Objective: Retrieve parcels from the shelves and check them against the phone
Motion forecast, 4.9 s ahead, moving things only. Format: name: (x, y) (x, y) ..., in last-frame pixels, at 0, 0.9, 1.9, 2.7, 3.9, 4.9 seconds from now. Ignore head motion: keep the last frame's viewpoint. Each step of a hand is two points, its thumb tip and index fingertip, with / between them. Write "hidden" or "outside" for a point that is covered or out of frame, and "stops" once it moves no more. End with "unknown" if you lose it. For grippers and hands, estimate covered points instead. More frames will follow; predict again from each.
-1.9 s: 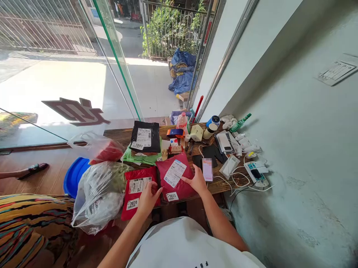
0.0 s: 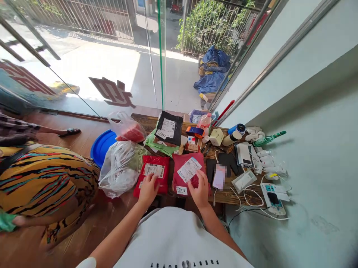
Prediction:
black mailer bag labelled 1003: (169, 128) (169, 128) (169, 129) (191, 137) (186, 143) (202, 150)
small flat brown cardboard box: hidden hidden hidden (179, 126) (172, 132) (166, 128)
left hand: (159, 182)/(159, 176) (148, 181)/(142, 184) (157, 133)/(156, 129) (178, 139)/(176, 128) (168, 134)/(171, 132) (161, 132)/(163, 129)
right hand: (190, 180)/(193, 172) (154, 207)/(154, 187) (174, 134)/(179, 135) (194, 139)/(195, 138) (192, 142)/(198, 140) (206, 148)/(205, 147)

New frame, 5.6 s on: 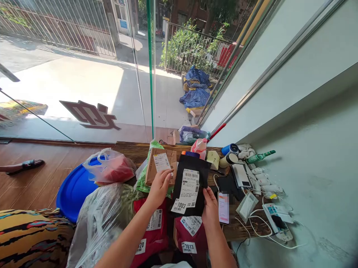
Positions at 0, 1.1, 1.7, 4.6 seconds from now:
dark pink mailer bag labelled 7013: (190, 232) (190, 232) (197, 220) (195, 222)
black mailer bag labelled 1003: (190, 186) (163, 171) (159, 171) (159, 171)
left hand: (169, 175)/(175, 170) (157, 176)/(157, 171) (189, 220)/(178, 203) (167, 236)/(164, 228)
right hand: (204, 188)/(204, 187) (208, 200)/(205, 193) (210, 230)/(214, 215) (212, 242)/(210, 230)

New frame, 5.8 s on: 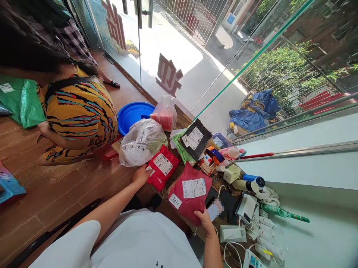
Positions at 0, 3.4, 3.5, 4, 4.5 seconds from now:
smartphone with lit screen: (215, 209) outside outside outside outside
right hand: (195, 211)/(194, 199) outside outside unknown

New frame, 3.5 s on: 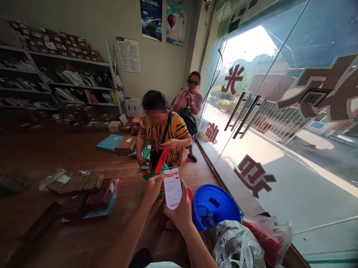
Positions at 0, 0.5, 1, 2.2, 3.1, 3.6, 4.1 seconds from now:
smartphone with lit screen: (172, 188) (140, 160) (116, 140) (113, 130) (112, 131) (110, 131) (101, 130)
left hand: (167, 173)/(170, 179) (137, 151)/(139, 158) (111, 142)/(121, 142) (108, 138)/(117, 132) (108, 141)/(116, 134) (106, 140)/(113, 133) (98, 139)/(104, 132)
right hand: (169, 206)/(182, 180) (140, 176)/(150, 157) (113, 150)/(124, 140) (113, 135)/(117, 131) (121, 129)/(120, 130) (116, 130)/(115, 131) (104, 131)/(106, 131)

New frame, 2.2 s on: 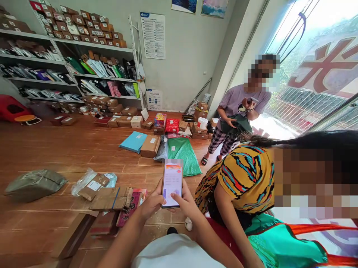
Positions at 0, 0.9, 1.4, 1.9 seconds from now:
smartphone with lit screen: (172, 183) (172, 187) (169, 187) (154, 185)
left hand: (166, 204)/(171, 174) (165, 206)/(168, 177) (163, 207)/(164, 177) (148, 206)/(151, 176)
right hand: (172, 194)/(174, 178) (186, 182)/(178, 175) (177, 180)/(172, 180) (156, 183)/(156, 180)

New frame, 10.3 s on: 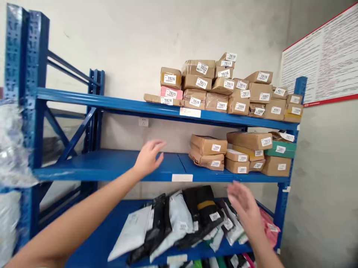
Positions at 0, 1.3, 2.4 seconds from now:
cardboard box with yellow tape labelled 7026: (171, 78) (179, 65) (148, 89)
pink box: (171, 93) hidden (164, 122)
left hand: (161, 155)/(166, 145) (178, 95)/(167, 88) (162, 162)/(157, 147)
right hand: (231, 195)/(234, 184) (187, 74)/(198, 53) (183, 127)/(179, 127)

